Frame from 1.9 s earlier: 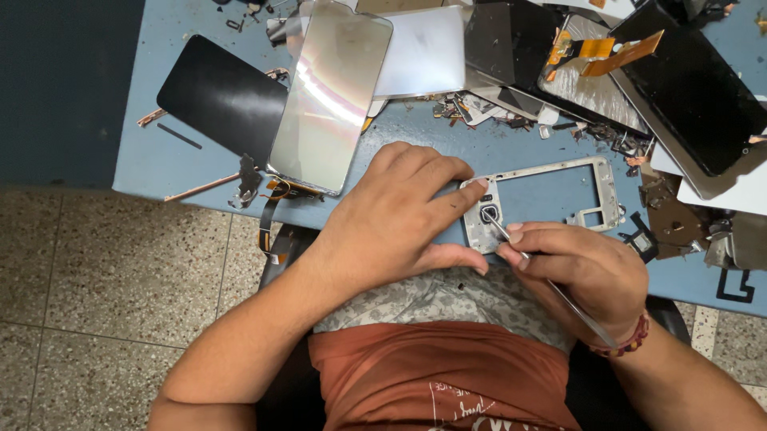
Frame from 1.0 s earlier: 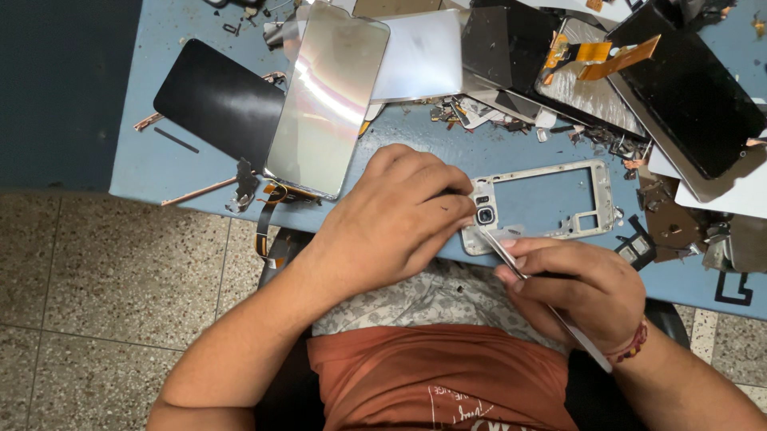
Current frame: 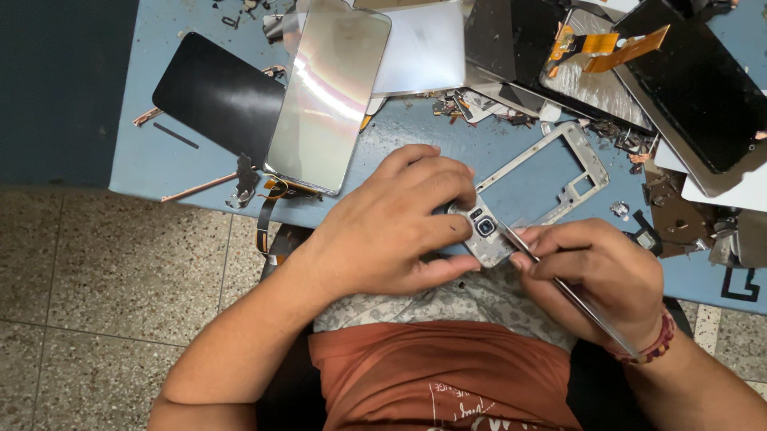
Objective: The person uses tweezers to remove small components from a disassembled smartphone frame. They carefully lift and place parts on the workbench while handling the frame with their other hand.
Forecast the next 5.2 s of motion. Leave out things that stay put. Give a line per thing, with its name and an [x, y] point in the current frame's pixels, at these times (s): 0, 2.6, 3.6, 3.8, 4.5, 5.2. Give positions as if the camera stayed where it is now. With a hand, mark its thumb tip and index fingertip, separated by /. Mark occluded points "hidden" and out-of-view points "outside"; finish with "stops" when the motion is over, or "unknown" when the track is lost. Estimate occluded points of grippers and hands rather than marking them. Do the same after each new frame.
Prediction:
metal tweezers: [566, 291] [560, 295] [563, 298] [563, 298] [548, 294] [543, 297]
left hand: [470, 271]/[452, 239] [474, 265]/[472, 221] [475, 264]/[472, 224] [477, 266]/[473, 222] [477, 264]/[470, 224] [479, 267]/[473, 229]
right hand: [515, 271]/[537, 266] [508, 267]/[532, 269] [512, 272]/[537, 274] [511, 273]/[537, 273] [504, 265]/[522, 274] [504, 268]/[512, 267]

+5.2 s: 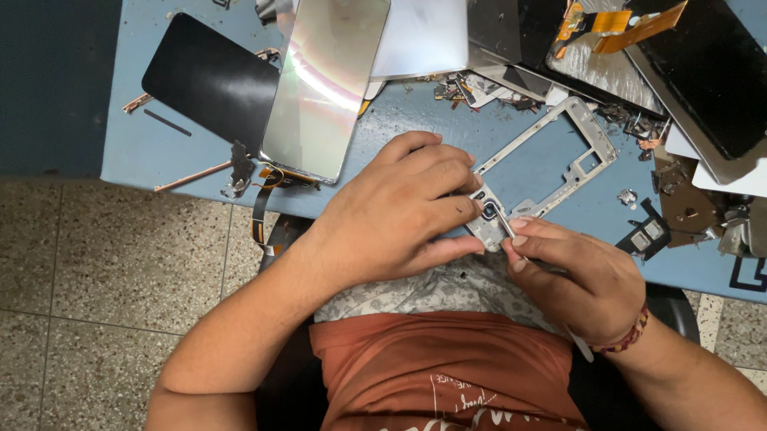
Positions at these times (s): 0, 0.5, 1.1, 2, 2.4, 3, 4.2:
metal tweezers: [544, 285] [571, 275] [560, 292] [556, 287] [556, 285] [547, 282] [539, 281]
left hand: [479, 253]/[473, 214] [480, 254]/[475, 215] [478, 254]/[477, 210] [478, 255]/[485, 205] [478, 255]/[485, 205] [483, 234]/[484, 202] [483, 232]/[489, 193]
right hand: [505, 255]/[513, 254] [518, 245]/[546, 249] [507, 254]/[537, 265] [505, 253]/[532, 262] [504, 252]/[531, 258] [500, 255]/[513, 258] [504, 257]/[510, 255]

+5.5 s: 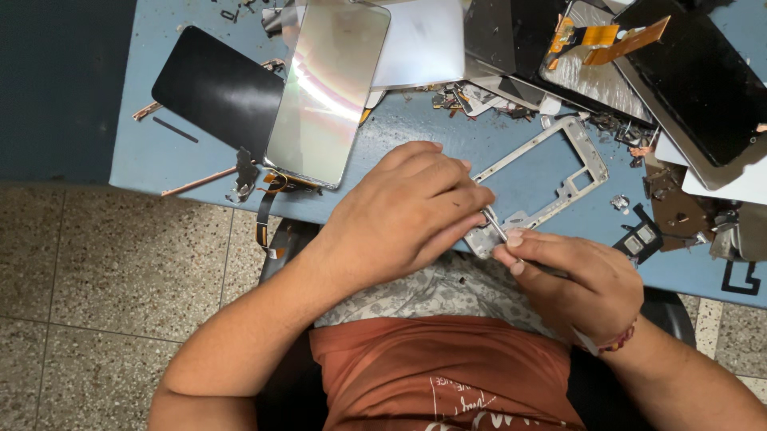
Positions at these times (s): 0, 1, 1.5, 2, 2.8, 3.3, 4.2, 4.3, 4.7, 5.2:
metal tweezers: [539, 280] [557, 278] [556, 275] [555, 276] [546, 274] [514, 265] [508, 261] [518, 259] [526, 263] [497, 258]
left hand: [479, 225]/[482, 202] [461, 206]/[472, 193] [464, 209]/[478, 188] [462, 215]/[477, 196] stops
right hand: [497, 256]/[506, 259] [509, 258]/[534, 255] [507, 258]/[530, 254] [507, 257]/[529, 256] [506, 232]/[512, 215] [480, 228]/[494, 219] [491, 225]/[508, 224] [495, 223]/[511, 216] [494, 228]/[504, 211] [480, 223]/[495, 218]

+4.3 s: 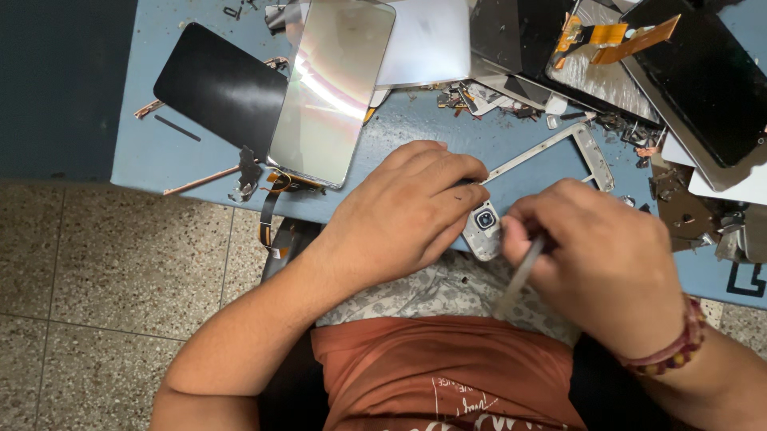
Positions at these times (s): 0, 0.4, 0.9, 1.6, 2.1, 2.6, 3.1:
metal tweezers: [527, 261] [536, 266] [506, 260] [511, 272] [518, 270] [534, 269] [551, 260]
right hand: [504, 224]/[520, 217] [502, 229]/[513, 212] [488, 224]/[503, 220] [488, 228]/[507, 226] [491, 232]/[509, 226] [501, 229]/[514, 220] [513, 223]/[530, 214]

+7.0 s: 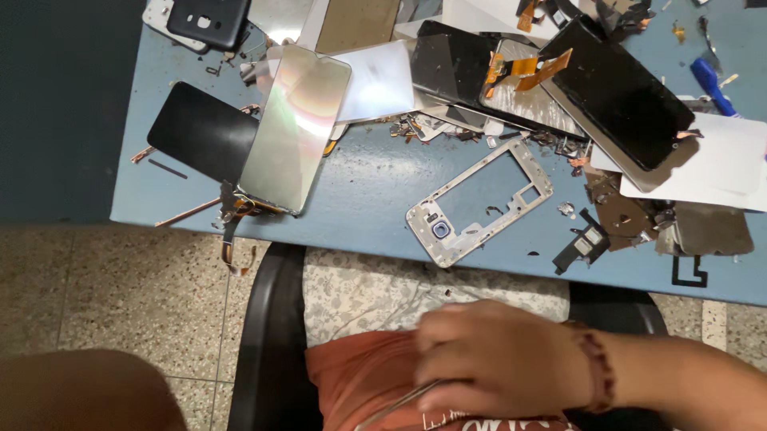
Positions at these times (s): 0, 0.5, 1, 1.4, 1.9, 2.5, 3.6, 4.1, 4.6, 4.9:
silver smartphone midframe: [481, 201] [481, 201] [480, 185] [461, 181] [468, 191] [469, 204] stops
metal tweezers: [407, 399] [580, 267] [554, 262] [540, 267] [534, 272] [555, 277] [489, 261] [494, 242] [485, 235] [495, 239]
right hand: [433, 410]/[435, 387] [522, 284]/[543, 264] [504, 254]/[520, 250] [489, 257]/[508, 249] [483, 262]/[504, 254] [512, 282]/[521, 268] [444, 259]/[459, 255] [444, 243]/[458, 236] [441, 236]/[450, 231] [446, 244]/[458, 241]

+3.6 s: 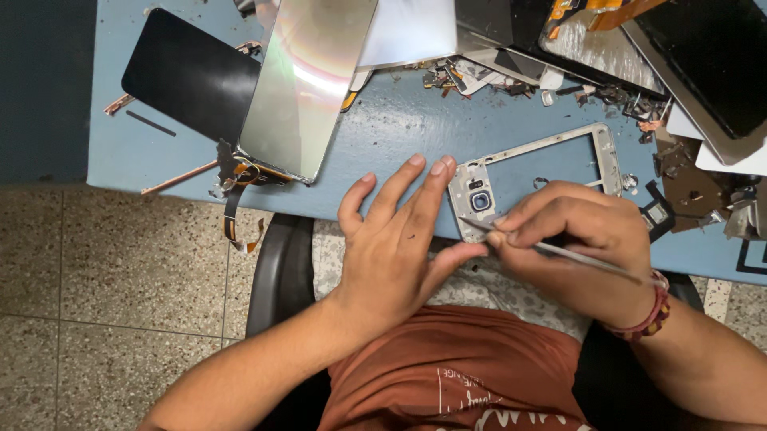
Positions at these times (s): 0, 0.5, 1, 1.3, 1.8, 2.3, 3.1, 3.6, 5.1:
metal tweezers: [554, 250] [561, 228] [552, 220] [562, 225] [560, 227] [539, 235] [537, 231] stops
left hand: [480, 254]/[439, 169] [480, 256]/[426, 164] [479, 255]/[424, 157] [480, 256]/[425, 158] [478, 257]/[429, 160] [481, 257]/[428, 159] [482, 258]/[418, 160] [485, 258]/[429, 163] [479, 259]/[423, 162]
right hand: [496, 244]/[518, 242] [498, 225]/[516, 219] [495, 217]/[508, 213] [499, 226]/[514, 224] [497, 224]/[513, 222] [481, 224]/[500, 219] [484, 219]/[500, 214] [489, 219]/[505, 214] [487, 214]/[498, 209]

